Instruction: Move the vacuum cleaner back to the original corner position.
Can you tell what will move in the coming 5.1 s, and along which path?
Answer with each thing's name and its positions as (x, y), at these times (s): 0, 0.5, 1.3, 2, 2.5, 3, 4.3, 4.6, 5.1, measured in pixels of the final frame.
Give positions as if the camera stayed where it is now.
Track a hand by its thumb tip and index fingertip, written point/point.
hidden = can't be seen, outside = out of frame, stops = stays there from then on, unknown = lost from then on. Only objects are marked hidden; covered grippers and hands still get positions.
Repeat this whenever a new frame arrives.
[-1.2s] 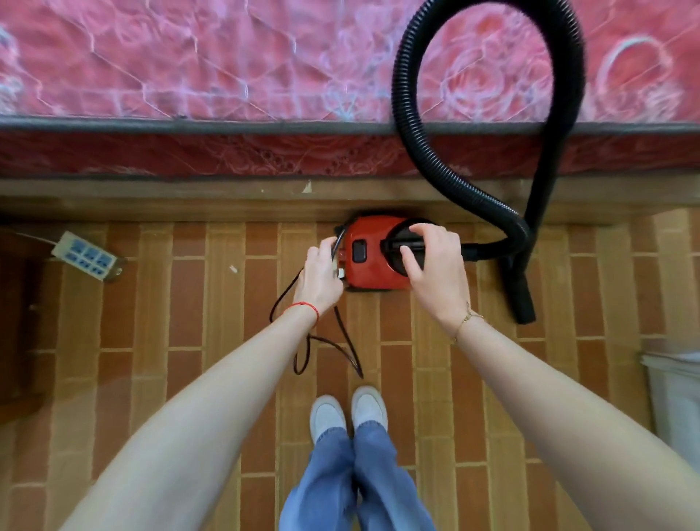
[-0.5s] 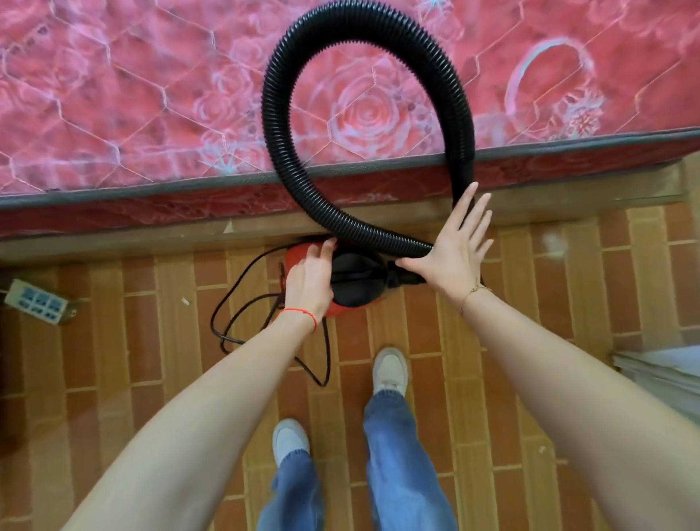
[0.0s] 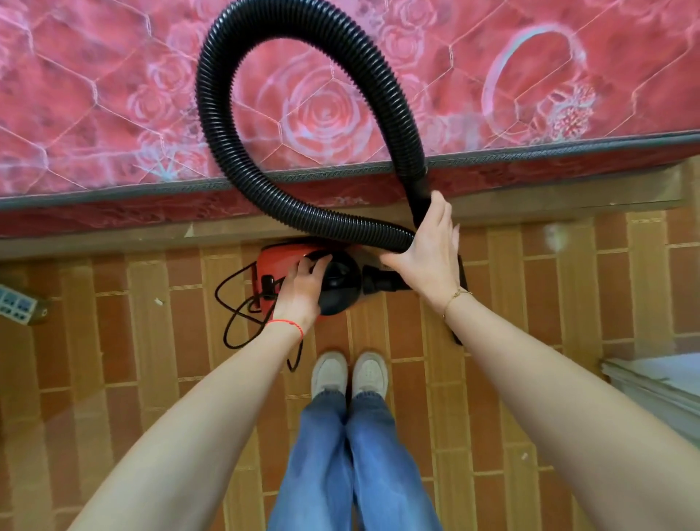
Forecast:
red vacuum cleaner with black hose: (317, 278) (320, 279) (340, 288) (396, 323) (650, 397) outside outside outside outside
left hand: (306, 299)/(324, 253) (312, 290)/(339, 259) (315, 300)/(332, 273) (362, 313)/(387, 292) (544, 349)/(580, 326) outside outside outside outside
right hand: (379, 250)/(433, 191) (392, 230)/(414, 205) (423, 241)/(438, 222) (577, 264)/(609, 246) outside outside outside outside outside

